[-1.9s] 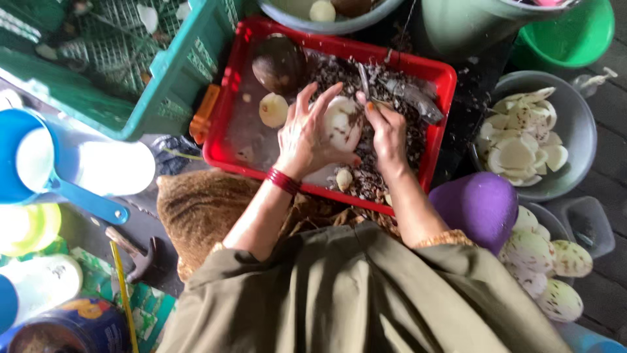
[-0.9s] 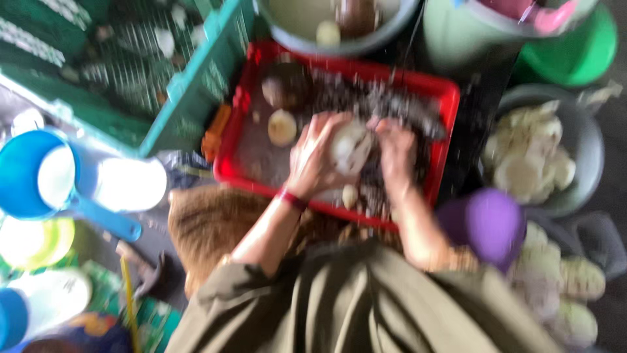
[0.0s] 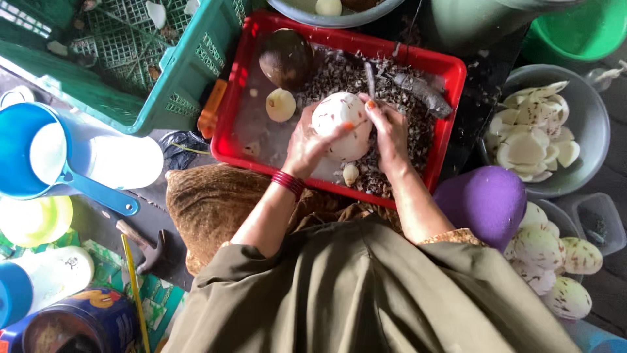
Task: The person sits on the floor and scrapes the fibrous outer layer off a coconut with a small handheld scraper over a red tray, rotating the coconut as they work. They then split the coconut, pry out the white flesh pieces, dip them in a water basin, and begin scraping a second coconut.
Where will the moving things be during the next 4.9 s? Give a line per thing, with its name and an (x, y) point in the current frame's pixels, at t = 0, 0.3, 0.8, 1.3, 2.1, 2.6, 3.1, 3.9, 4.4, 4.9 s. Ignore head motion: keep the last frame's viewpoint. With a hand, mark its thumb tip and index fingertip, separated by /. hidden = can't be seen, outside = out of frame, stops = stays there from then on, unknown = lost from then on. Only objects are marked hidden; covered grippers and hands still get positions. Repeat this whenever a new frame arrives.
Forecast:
peeled white coconut: (341, 126) (348, 125) (345, 120) (340, 121) (340, 129) (350, 123) (311, 113) (292, 82) (294, 79) (297, 90)
small metal scraper: (370, 80) (380, 83) (368, 78) (368, 81) (369, 84) (412, 86) hidden hidden hidden hidden
large knife with wrapped handle: (412, 87) (412, 87) (412, 87) (412, 87) (412, 87) (412, 87) (412, 87) (380, 58) (345, 116) (317, 89)
left hand: (350, 131)/(323, 103) (362, 157)/(338, 90) (363, 149)/(342, 95) (357, 148)/(341, 94) (331, 149)/(332, 91) (365, 155)/(342, 89) (314, 124)/(297, 84) (256, 84)/(287, 69) (261, 87)/(289, 71) (269, 95)/(294, 75)
right hand: (374, 108)/(364, 103) (379, 106)/(366, 100) (374, 109)/(362, 102) (363, 108)/(356, 106) (379, 108)/(363, 106) (400, 102)/(391, 93) (389, 112)/(383, 103) (399, 121)/(407, 104) (344, 126)/(358, 110) (330, 140)/(337, 133)

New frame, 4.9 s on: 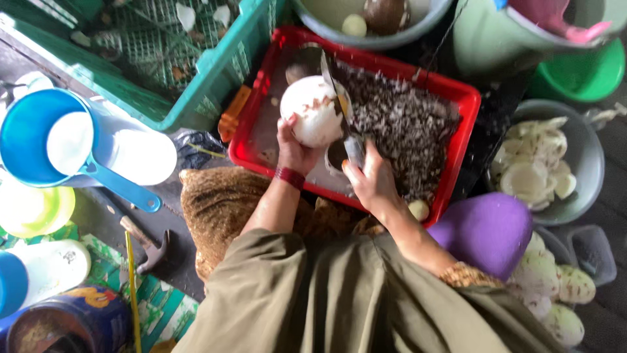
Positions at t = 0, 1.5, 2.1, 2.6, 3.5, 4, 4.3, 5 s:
peeled white coconut: (315, 111) (324, 107) (368, 144) (359, 158) (400, 146) (406, 130) stops
large knife with wrapped handle: (343, 116) (353, 131) (434, 115) (444, 135) (444, 135) (444, 135) (443, 123) (440, 92)
curved white coconut piece: hidden hidden hidden hidden (313, 137) (322, 127) (311, 117) (323, 95)
pale round coconut sprout: hidden hidden hidden hidden (426, 159) (402, 143) stops
left hand: (289, 114)/(312, 96) (285, 96)/(317, 91) (345, 129)/(351, 107) (352, 160)/(344, 109) (304, 147)/(314, 120) (318, 144)/(319, 118) (288, 120)/(313, 114) (294, 83)/(319, 74)
right hand: (344, 160)/(350, 154) (358, 152)/(366, 143) (367, 165)/(383, 103) (368, 159)/(352, 122) (398, 128)/(401, 99) (458, 111)/(461, 92) (407, 103)/(408, 91) (428, 103)/(429, 97)

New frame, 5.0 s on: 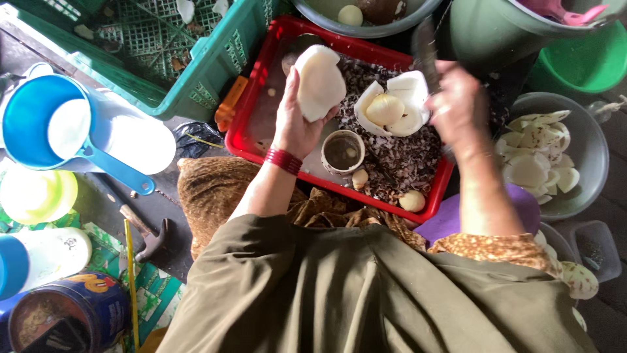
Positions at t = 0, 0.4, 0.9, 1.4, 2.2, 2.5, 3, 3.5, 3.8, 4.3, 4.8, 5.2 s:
peeled white coconut: (394, 105) (394, 105) (394, 105) (394, 105) (412, 111) (418, 99) (397, 111) (411, 90) (414, 88) (414, 88) (414, 88) (415, 101)
large knife with wrapped handle: (427, 64) (360, 111) (361, 103) (411, 53) (446, 60) (489, 54) (461, 57) (438, 41) (380, 90) (360, 110) (421, 56) (465, 49)
curved white coconut piece: (319, 82) (346, 72) (342, 85) (336, 42) hidden hidden hidden hidden hidden hidden hidden hidden
notched white coconut piece: hidden hidden hidden hidden hidden hidden hidden (342, 86) (355, 91) (346, 84) (336, 33) hidden
pale round coconut sprout: (385, 109) (385, 109) (385, 109) (385, 109) (401, 131) (378, 146) stops
left hand: (290, 69)/(316, 61) (325, 71)/(332, 53) (311, 68)/(345, 66) (307, 26)/(337, 23) (357, 101)/(374, 94) (358, 104)/(376, 78) (342, 106)/(361, 83) (332, 97)/(336, 72) (332, 80)/(350, 65) (318, 63)/(346, 54) (303, 13)/(331, 14) (398, 102)/(381, 75)
right hand: (425, 90)/(426, 84) (387, 126)/(384, 130) (374, 110)/(377, 121) (406, 90)/(414, 97) (427, 101)/(428, 86) (448, 88)/(445, 73) (430, 102)/(426, 85) (416, 76)/(430, 70) (382, 112)/(384, 112) (371, 126)/(373, 126) (406, 91)/(414, 105) (446, 82)/(445, 100)

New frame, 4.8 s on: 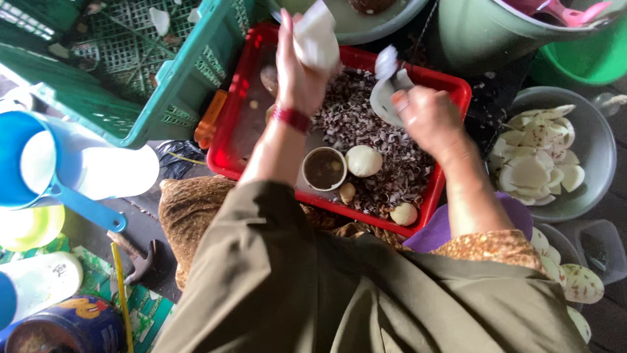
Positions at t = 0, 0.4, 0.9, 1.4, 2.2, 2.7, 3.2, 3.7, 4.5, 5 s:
peeled white coconut: (389, 98) (405, 104) (395, 102) (322, 97) (321, 95) (350, 104) (341, 101) (327, 89) hidden hidden
large knife with wrapped handle: (394, 75) (441, 65) (434, 72) (371, 104) (345, 132) (368, 103) (388, 147) (340, 122) hidden hidden
left hand: (279, 19)/(310, 16) (389, 104)/(370, 76) (379, 81)/(363, 63) (293, 83)/(320, 70) (303, 87)/(310, 64) (323, 116)/(334, 80) (310, 88)/(324, 74) (300, 82)/(309, 63) (313, 4)/outside (321, 2)/outside
right hand: (394, 95)/(404, 108) (437, 83)/(437, 101) (417, 95)/(421, 86) (381, 107)/(383, 106) (356, 133)/(362, 135) (374, 112)/(379, 107) (370, 125)/(368, 134) (352, 128)/(360, 127) (340, 11)/outside outside

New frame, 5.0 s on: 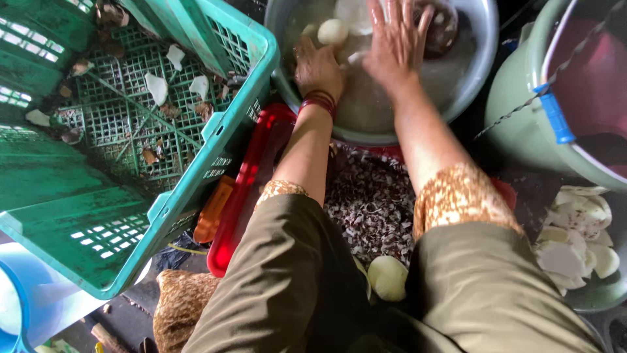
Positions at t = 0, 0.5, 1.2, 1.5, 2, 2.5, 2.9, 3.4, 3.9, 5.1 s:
peeled white coconut: hidden hidden hidden (358, 36) (428, 74) (408, 129) (481, 218) (558, 310) outside hidden
notched white coconut piece: hidden hidden hidden hidden (350, 53) (340, 92) (392, 174) hidden hidden hidden
left hand: (340, 65)/(336, 54) (338, 47)/(332, 26) (345, 40)/(349, 6) (340, 47)/(347, 13) (336, 43)/(330, 19) (320, 112)/(324, 77) (377, 178)/(370, 155) (473, 263)/(478, 217) (334, 196)/(356, 171) (334, 184)/(337, 157)
right hand: (373, 36)/(369, 2) (375, 30)/outside (363, 30)/outside (381, 34)/outside (446, 48)/(444, 40) (420, 108)/(423, 85) (482, 189)/(504, 163) (562, 267)/(549, 236) outside (342, 72)/(329, 47)

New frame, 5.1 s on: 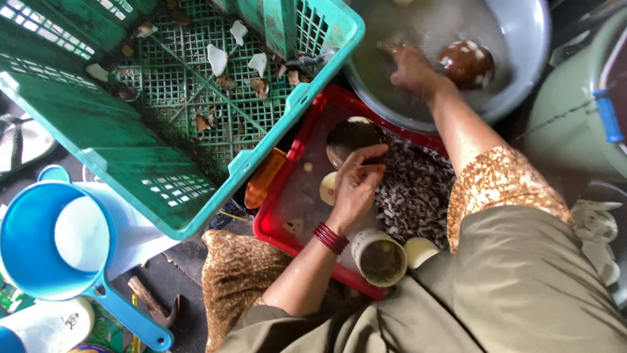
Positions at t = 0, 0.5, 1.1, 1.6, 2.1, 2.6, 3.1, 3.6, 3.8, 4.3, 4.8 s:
pale round coconut sprout: (421, 253) (421, 253) (421, 253) (421, 253) (421, 253) (421, 253) (421, 253) (421, 253) (421, 258) (448, 221) (448, 221)
brown coconut with white nicks: (465, 65) (465, 65) (455, 19) (460, 47) (477, 114) (487, 103) (505, 100) (448, 132) (433, 140) (423, 339) (413, 324)
small brown-skinned coconut fragment: hidden (456, 66) (443, 92) (434, 111) hidden hidden hidden hidden hidden hidden hidden
left hand: (377, 174)/(383, 150) (376, 167)/(380, 145) (375, 168)/(379, 144) (377, 164)/(378, 139) (392, 167)/(386, 137) (471, 87)/(429, 17) (475, 92)/(453, 29) unknown
right hand: (389, 74)/(379, 50) (458, 62)/(461, 63) (420, 37)/outside (438, 33)/(482, 3) (499, 85)/(481, 53) (480, 95)/(486, 28) (452, 116)/(490, 35) (487, 205)/(498, 180) (425, 270)/(429, 235) (427, 250)/(436, 218) (436, 234)/(425, 234)

